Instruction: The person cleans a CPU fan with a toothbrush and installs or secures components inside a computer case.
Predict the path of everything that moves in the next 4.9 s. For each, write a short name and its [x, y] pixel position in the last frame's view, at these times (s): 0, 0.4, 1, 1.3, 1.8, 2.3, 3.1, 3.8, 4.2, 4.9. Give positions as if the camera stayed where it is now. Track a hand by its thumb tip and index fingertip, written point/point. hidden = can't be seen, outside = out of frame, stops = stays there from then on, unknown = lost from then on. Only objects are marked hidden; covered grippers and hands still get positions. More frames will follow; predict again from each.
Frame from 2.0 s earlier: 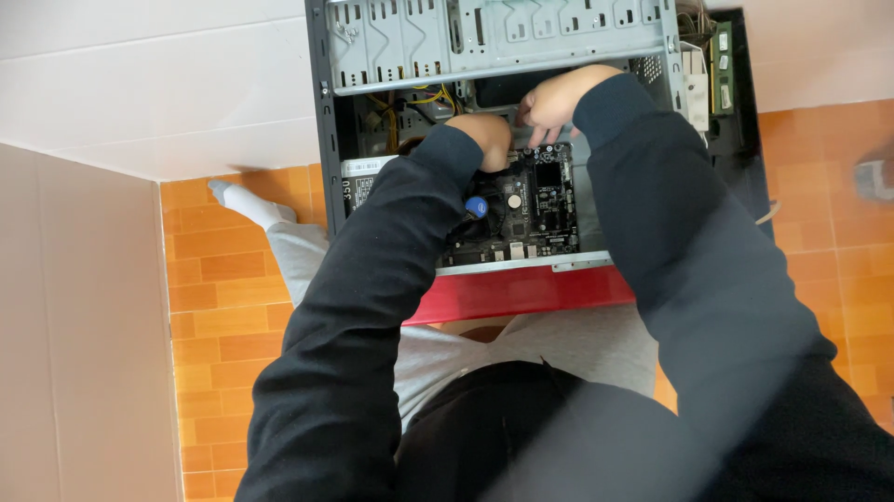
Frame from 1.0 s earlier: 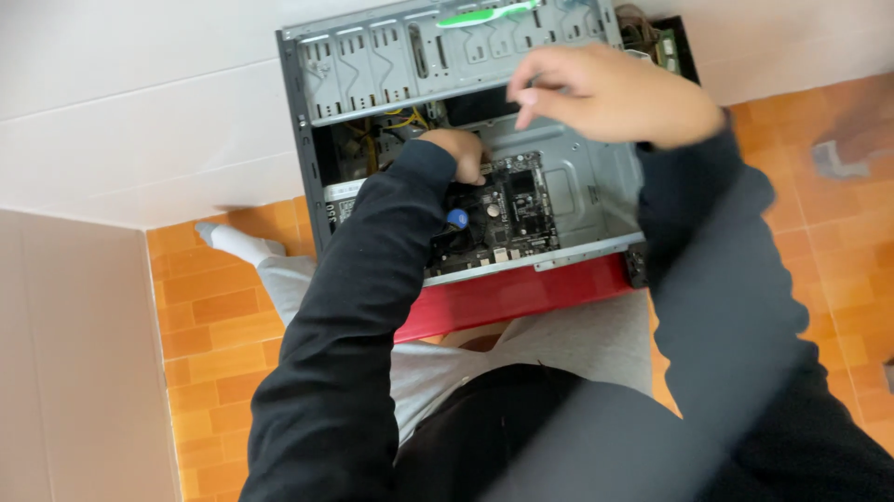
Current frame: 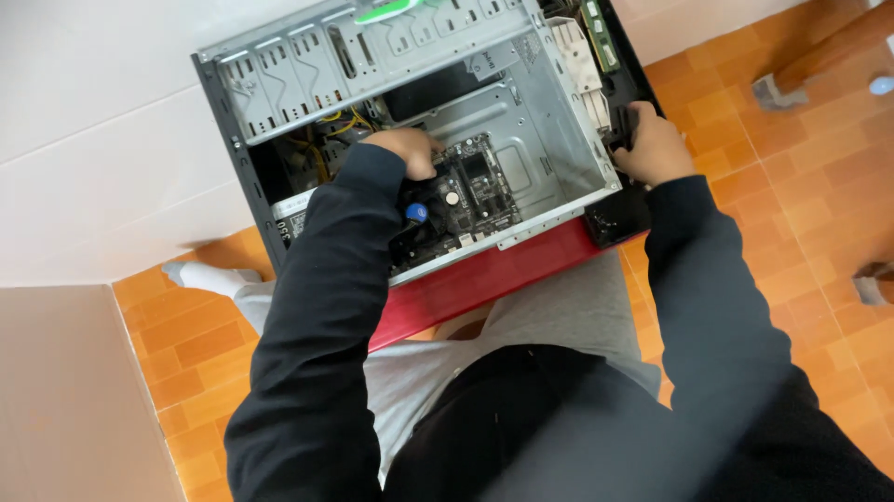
black-handled screwdriver: [623, 127] [649, 115] [627, 205] [621, 212] [615, 208] [639, 191] outside outside outside outside
small silver screw: hidden hidden hidden hidden hidden hidden hidden [385, 9] [381, 18] [370, 20]
left hand: [424, 175]/[442, 146] [429, 176]/[442, 148] [429, 178]/[440, 146] [431, 177]/[440, 146] [434, 178]/[440, 144] [435, 178]/[441, 145] [463, 151]/[451, 146] [381, 26]/outside [375, 25]/outside [367, 19]/[371, 11]
right hand: [619, 149]/[635, 105] [660, 135]/[665, 107] [613, 219]/[618, 204] [610, 227]/[615, 208] [607, 225]/[609, 200] [618, 202]/[623, 190] outside [398, 6]/[402, 19] [393, 11]/[396, 21] outside

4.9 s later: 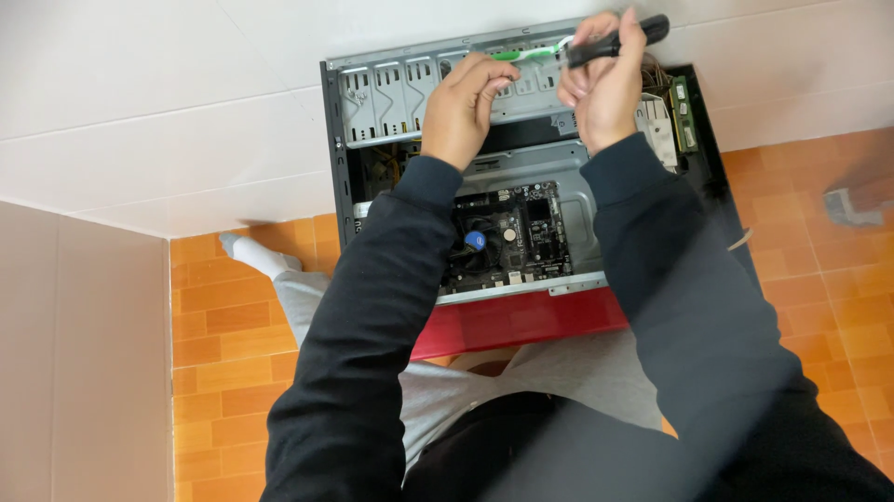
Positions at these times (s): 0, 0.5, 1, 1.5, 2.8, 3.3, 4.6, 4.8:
black-handled screwdriver: [603, 46] [575, 57] [566, 66] [554, 64] [550, 136] [531, 149] [523, 169] [526, 167]
left hand: [510, 79]/[515, 73] [505, 73]/[507, 66] [499, 69]/[505, 64] [494, 69]/[495, 62] [500, 200]/[507, 206] [487, 205]/[495, 199] [483, 198]/[486, 197] [482, 198]/[486, 194]
right hand: [630, 18]/[585, 49] [592, 36]/[581, 47] [590, 36]/[570, 60] [568, 48]/[530, 52] [531, 164]/[531, 183] [514, 169]/[526, 188] [521, 193]/[510, 189] [519, 192]/[516, 191]

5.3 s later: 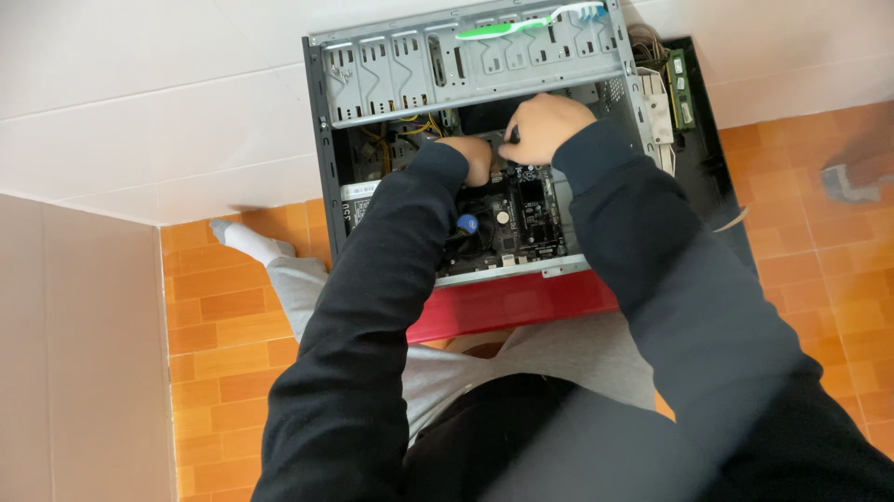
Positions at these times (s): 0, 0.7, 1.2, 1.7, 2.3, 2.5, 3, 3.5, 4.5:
right hand: [506, 154]/[513, 143] [503, 137]/[519, 109] [499, 133]/[509, 114] [504, 139]/[506, 125] [493, 141]/[513, 136] [503, 145]/[507, 140] [497, 143]/[502, 135] [498, 140]/[506, 139] [494, 139]/[513, 133]

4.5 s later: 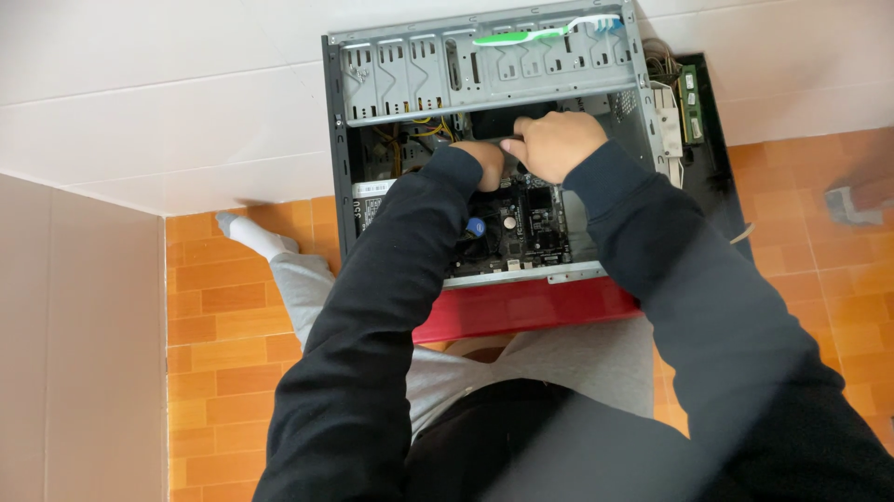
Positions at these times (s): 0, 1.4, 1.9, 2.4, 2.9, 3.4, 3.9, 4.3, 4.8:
right hand: [509, 144]/[527, 139] [520, 148]/[519, 121] [517, 144]/[516, 126] [519, 146]/[530, 148] [511, 143]/[522, 132] [521, 150]/[522, 132] [516, 151]/[517, 137] [517, 151]/[516, 131] [513, 159]/[528, 143]

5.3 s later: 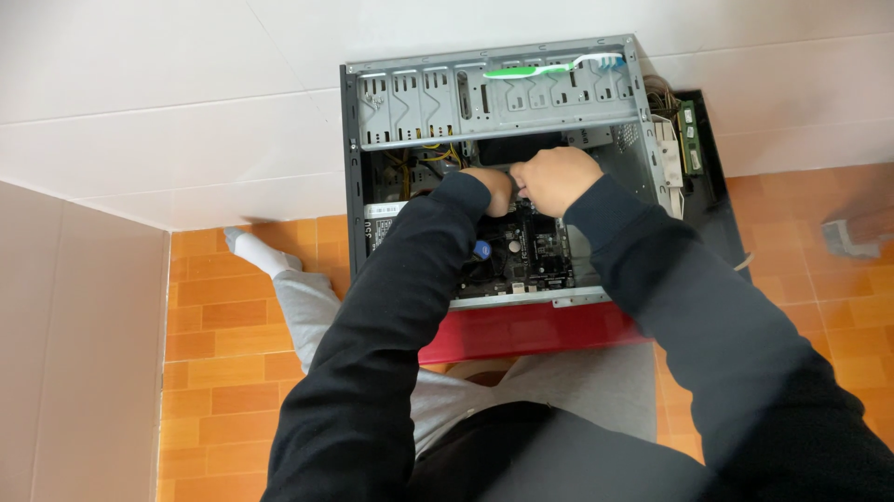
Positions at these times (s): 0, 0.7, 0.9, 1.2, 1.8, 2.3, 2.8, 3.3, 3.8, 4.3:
right hand: [523, 191]/[529, 186] [528, 180]/[535, 177] [531, 178]/[537, 177] [524, 180]/[531, 176] [525, 199]/[533, 185] [525, 203]/[529, 188] [521, 185]/[524, 183] [526, 182]/[532, 180] [530, 188]/[535, 178] [583, 186]/[579, 169]

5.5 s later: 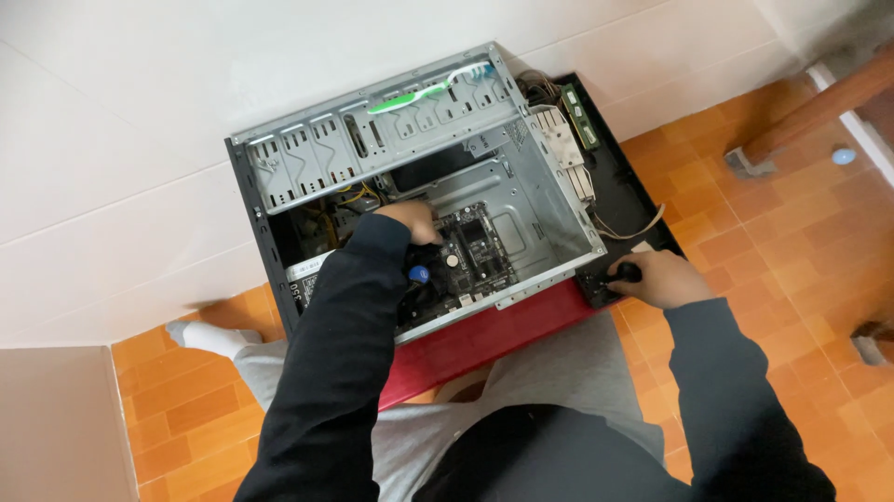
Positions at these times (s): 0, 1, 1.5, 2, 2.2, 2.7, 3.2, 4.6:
black-handled screwdriver: [624, 273] [616, 270] [614, 273] [613, 271] [640, 233] [485, 72] [413, 101] [432, 91]
left hand: [440, 244]/[433, 221] [442, 239]/[429, 224] [444, 243]/[433, 219] [444, 242]/[431, 223] [443, 237]/[424, 219] [442, 172]/[424, 184] [380, 112]/[372, 86] [366, 103]/[367, 96]
right hand: [613, 288]/[613, 272] [607, 280]/[613, 265] [607, 283]/[605, 270] [605, 276]/[609, 263] [619, 241]/[623, 231] [460, 70]/[459, 80] [391, 89]/[393, 99] [426, 45]/[410, 66]

